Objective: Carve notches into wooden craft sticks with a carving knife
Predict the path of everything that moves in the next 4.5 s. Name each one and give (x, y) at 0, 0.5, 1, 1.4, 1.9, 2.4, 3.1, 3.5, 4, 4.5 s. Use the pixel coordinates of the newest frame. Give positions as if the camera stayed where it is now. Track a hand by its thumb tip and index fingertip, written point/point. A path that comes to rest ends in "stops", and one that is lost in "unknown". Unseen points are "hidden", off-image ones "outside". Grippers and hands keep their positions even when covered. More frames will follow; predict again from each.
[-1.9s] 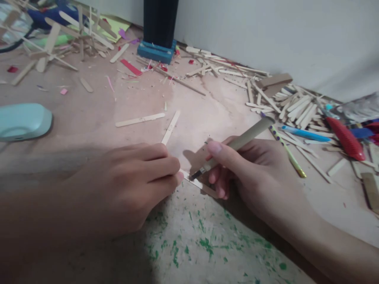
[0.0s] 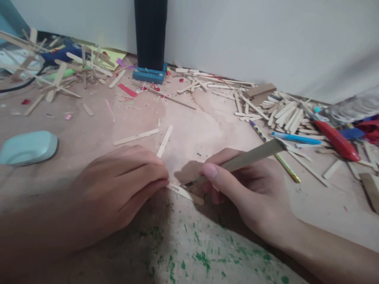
carving knife with olive-green handle: hidden (213, 168) (204, 163) (196, 162) (197, 164) (219, 162) (257, 178) (183, 179) (178, 170) (173, 162)
wooden craft stick with carved notch: (179, 191) (180, 190) (178, 187) (180, 188) (181, 188) (181, 189) (173, 164) (161, 141) hidden hidden
left hand: (162, 174)/(164, 186) (155, 168)/(159, 193) (153, 166)/(163, 190) (158, 167)/(164, 189) (160, 169)/(164, 190) (151, 170)/(164, 188) (155, 162)/(164, 168) (163, 146)/(156, 153) unknown

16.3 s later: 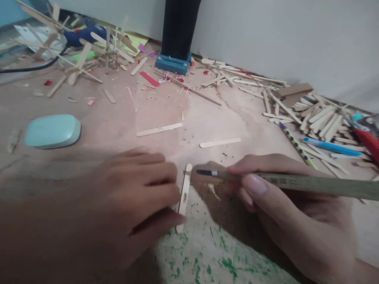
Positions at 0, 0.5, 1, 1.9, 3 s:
carving knife with olive-green handle: (290, 183) (270, 203) (250, 221) (232, 217) (230, 213)
left hand: (181, 204)/(169, 214) (185, 220)/(196, 175) (187, 211)/(196, 180) (190, 210)/(196, 183) (190, 213)/(195, 176)

